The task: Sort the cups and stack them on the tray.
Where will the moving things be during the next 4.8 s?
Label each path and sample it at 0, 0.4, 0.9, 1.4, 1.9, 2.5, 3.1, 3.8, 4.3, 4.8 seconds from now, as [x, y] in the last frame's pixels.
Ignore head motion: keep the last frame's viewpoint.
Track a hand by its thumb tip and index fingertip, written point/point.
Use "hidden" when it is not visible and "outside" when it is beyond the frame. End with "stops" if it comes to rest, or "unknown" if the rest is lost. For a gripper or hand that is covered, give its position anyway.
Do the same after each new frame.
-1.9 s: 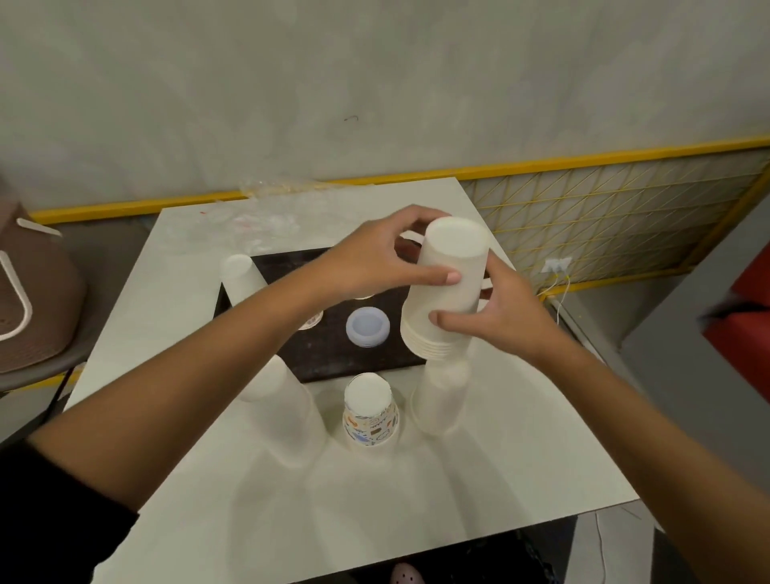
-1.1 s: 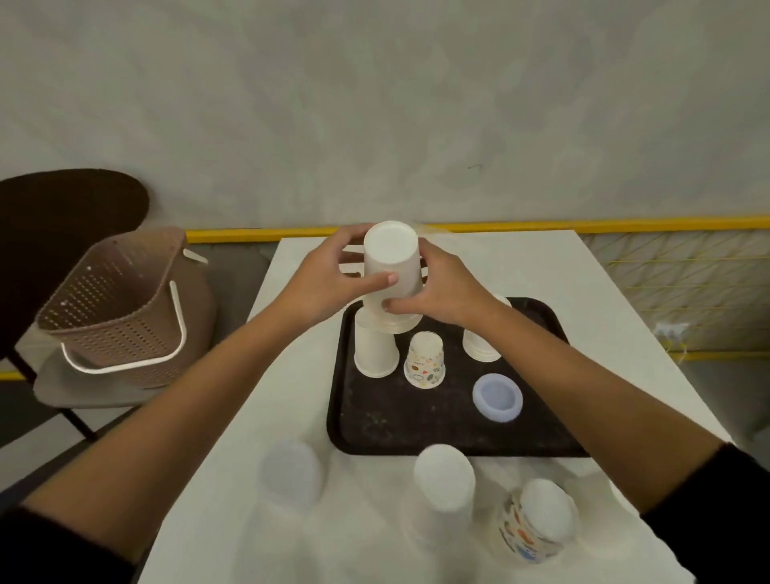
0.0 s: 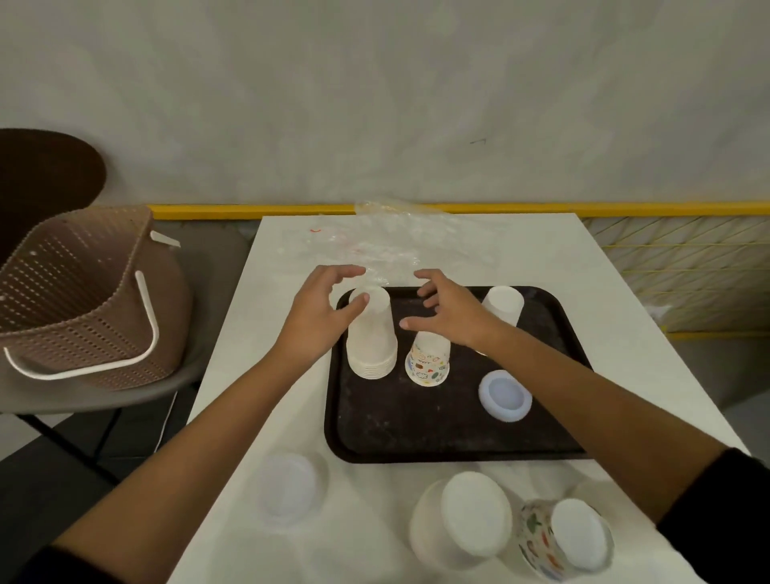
short stack of white paper cups: [631, 517] [631, 517] [631, 517] [629, 509] [660, 449] [450, 281] [364, 288] [370, 319] stops
left hand: [368, 292]/[364, 265] [502, 318]/[511, 304] [680, 479]/[669, 415] [664, 544]/[673, 490] [704, 468]/[700, 390] [474, 282]/[469, 207] [370, 283]/[363, 236] [382, 302]/[363, 243] [474, 363]/[484, 343] [648, 531]/[644, 459]
right hand: [399, 322]/[411, 271] [552, 320]/[558, 281] [720, 489]/[720, 430] [613, 542]/[610, 469] [648, 479]/[655, 409] [431, 307]/[452, 233] [349, 309]/[368, 256] [383, 332]/[401, 284] [538, 374]/[532, 345] [595, 574]/[563, 473]

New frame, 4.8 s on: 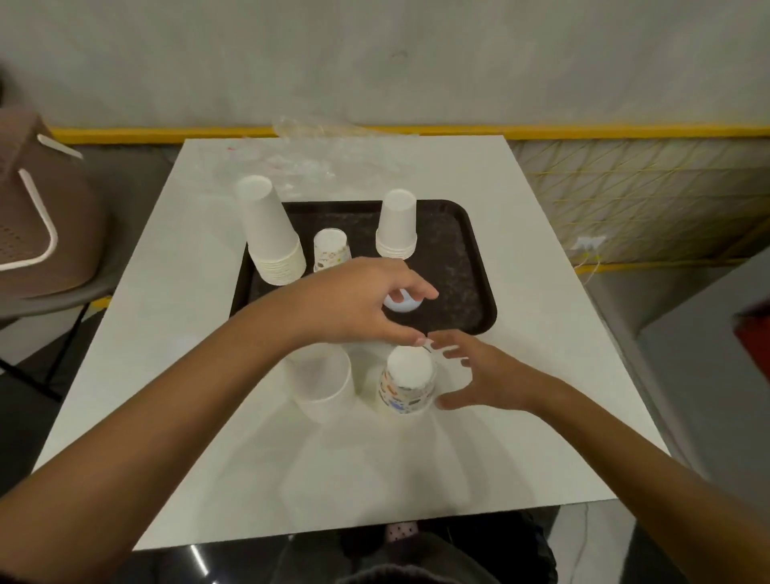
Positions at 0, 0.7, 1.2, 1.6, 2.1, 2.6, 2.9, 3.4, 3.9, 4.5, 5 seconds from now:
patterned paper cup: [408, 379] [420, 370] [426, 341] [390, 257] [330, 216] [328, 254] stops
left hand: [430, 336]/[446, 291] [426, 383]/[444, 333] [438, 352]/[448, 290] [385, 258]/[380, 183] [237, 264]/[238, 232] [225, 268]/[236, 246] [225, 263]/[238, 238] [255, 253]/[256, 226] [459, 385]/[434, 324] [429, 388]/[394, 336] [440, 382]/[411, 331]
right hand: [430, 401]/[423, 335] [400, 400]/[412, 340] [410, 372]/[418, 315] [367, 285]/[389, 223] [317, 238]/[345, 185] [323, 272]/[335, 226] [339, 266]/[366, 212] [406, 276]/[415, 239] [453, 345]/[438, 309] [415, 402]/[403, 337] [420, 388]/[409, 330]

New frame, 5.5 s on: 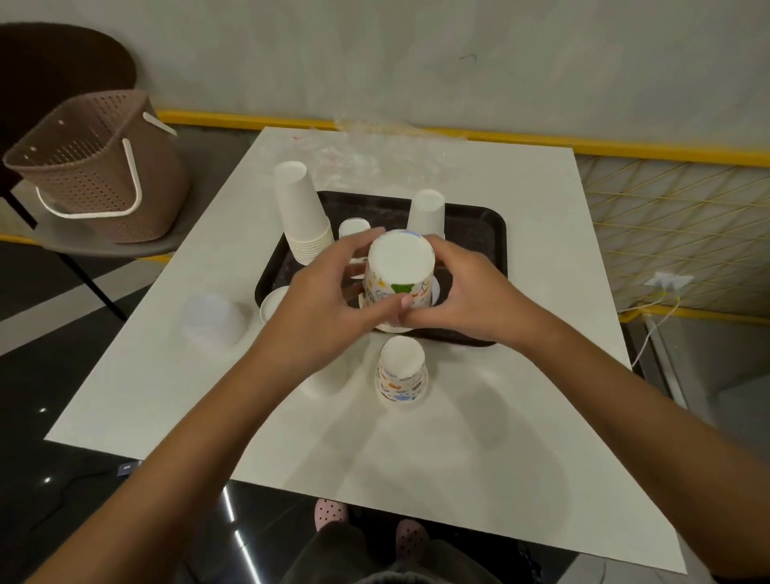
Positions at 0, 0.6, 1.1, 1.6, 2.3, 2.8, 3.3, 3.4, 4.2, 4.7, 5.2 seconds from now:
patterned paper cup: [399, 277] [347, 198] [352, 238] [352, 250] [352, 250] [352, 250] [352, 250] [352, 250] [352, 250] [352, 250] hidden
patterned paper cup: [402, 370] [402, 370] [402, 370] [402, 370] [402, 370] [403, 366] [406, 364] [409, 361] [377, 232] [338, 195] [346, 228]
left hand: [407, 297]/[387, 224] [350, 210]/[344, 158] [341, 240]/[340, 219] [327, 237]/[329, 220] [394, 318]/[398, 280] [413, 383]/[385, 323] [413, 379]/[398, 330] [418, 376]/[401, 325] [394, 238]/[381, 174] [346, 204]/[344, 157] [346, 231]/[345, 197]
right hand: [388, 313]/[388, 240] [335, 221]/[348, 168] [342, 260]/[356, 222] [350, 271]/[374, 225] [417, 369]/[425, 317] [391, 401]/[405, 336] [387, 390]/[401, 336] [390, 388]/[403, 334] [359, 266]/[373, 197] [325, 221]/[348, 173] [337, 250]/[354, 213]

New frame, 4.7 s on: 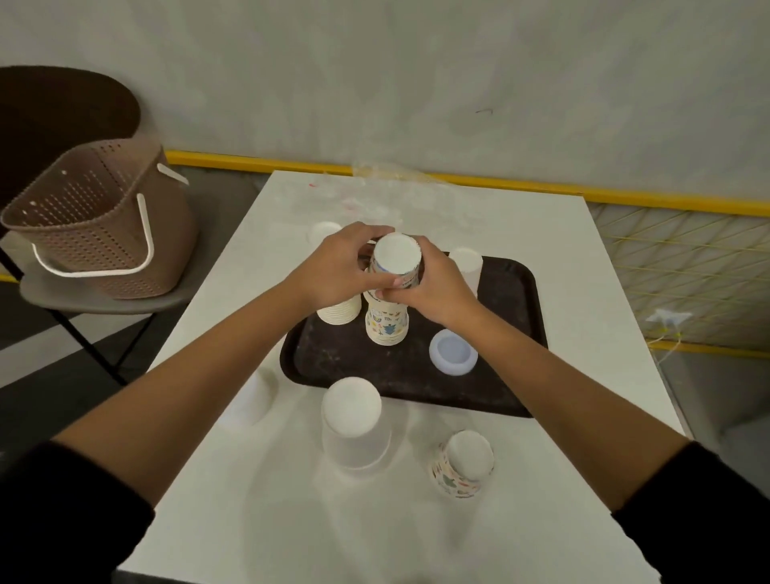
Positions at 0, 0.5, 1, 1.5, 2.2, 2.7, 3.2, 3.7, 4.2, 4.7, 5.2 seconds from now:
patterned paper cup: [392, 267] [386, 292] [394, 304] [394, 304] [394, 304] [394, 304] [394, 304] [394, 304] hidden hidden hidden
patterned paper cup: [463, 464] [463, 464] [463, 464] [463, 464] [463, 460] [474, 443] [488, 362] [417, 266] [390, 281] [391, 299] [391, 299]
left hand: [402, 278]/[395, 226] [388, 296]/[382, 258] [378, 288]/[383, 267] [477, 364]/[488, 325] [489, 490]/[453, 423] [496, 465]/[468, 400] [517, 376]/[492, 301] [432, 278]/[424, 220] [398, 290]/[392, 246] [391, 270]/[393, 237] [487, 306]/[479, 265]
right hand: [374, 292]/[394, 239] [372, 313]/[388, 272] [400, 313]/[417, 272] [483, 388]/[485, 344] [463, 507]/[459, 433] [464, 477]/[467, 412] [471, 398]/[470, 325] [398, 297]/[418, 244] [378, 305]/[397, 265] [394, 311]/[415, 266] [486, 353]/[490, 320]

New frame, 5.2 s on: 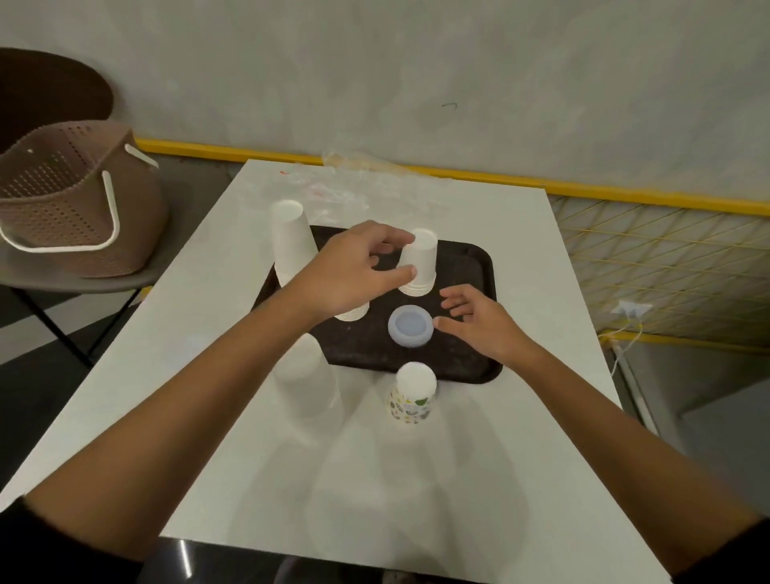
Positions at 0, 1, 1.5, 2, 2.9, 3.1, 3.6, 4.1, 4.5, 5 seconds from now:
patterned paper cup: [411, 393] [411, 389] [422, 298] [355, 229] [348, 268] [348, 268] [348, 268] [348, 268] [348, 268] hidden
patterned paper cup: hidden hidden [396, 386] [396, 386] [396, 386] [396, 386] [396, 386] [394, 372] [369, 246] [341, 261]
left hand: [417, 263]/[414, 229] [424, 400]/[400, 356] [438, 306]/[413, 252] [361, 229]/[350, 188] [336, 249]/[325, 223] [331, 236]/[327, 211] [390, 281]/[387, 247] [377, 299]/[380, 268] [301, 268]/[298, 239] [272, 298]/[282, 279]
right hand: [431, 318]/[437, 290] [402, 412]/[412, 363] [410, 330]/[417, 268] [344, 251]/[357, 202] [357, 283]/[374, 252] [386, 294]/[396, 268] [415, 426]/[410, 353] [382, 388]/[388, 338] [358, 256]/[383, 214] [328, 267]/[342, 227]

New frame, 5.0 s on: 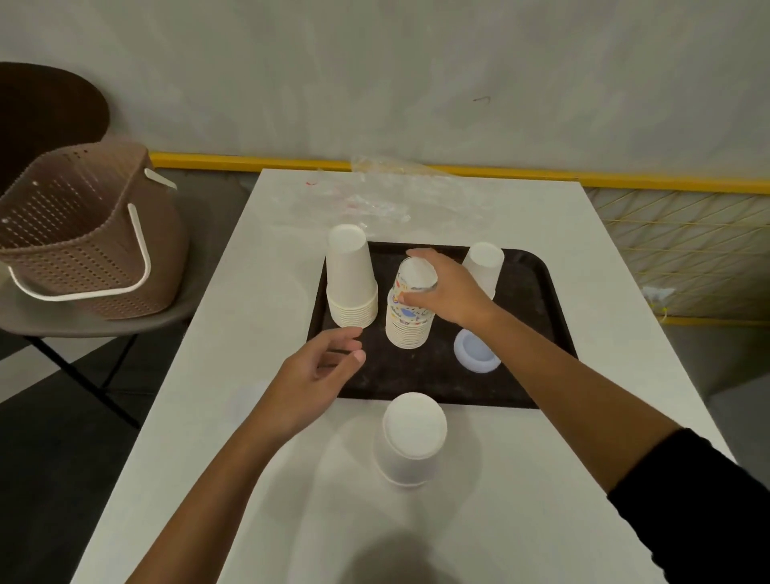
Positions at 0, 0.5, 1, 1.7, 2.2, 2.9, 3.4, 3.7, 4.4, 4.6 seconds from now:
white paper cup: [411, 435] [411, 435] [412, 435] [424, 413] [473, 314] [488, 251] [486, 273] stops
white paper cup: hidden hidden hidden [402, 443] [402, 443] [402, 443] [402, 443] [393, 427] [393, 376] [412, 341]
left hand: [362, 348]/[365, 323] [386, 374]/[390, 345] [433, 475]/[410, 387] [430, 437]/[411, 369] [427, 325]/[423, 303] [396, 361]/[402, 339] [422, 421]/[408, 375] [460, 477]/[413, 391] [461, 419]/[409, 335] [496, 391]/[442, 304]
right hand: [399, 297]/[406, 250] [424, 299]/[449, 261] [436, 475]/[419, 396] [406, 453]/[413, 366] [456, 335]/[469, 276] [468, 259]/[499, 230] [479, 291]/[515, 258] [489, 304]/[517, 270] [453, 435]/[434, 332] [432, 417]/[423, 315]

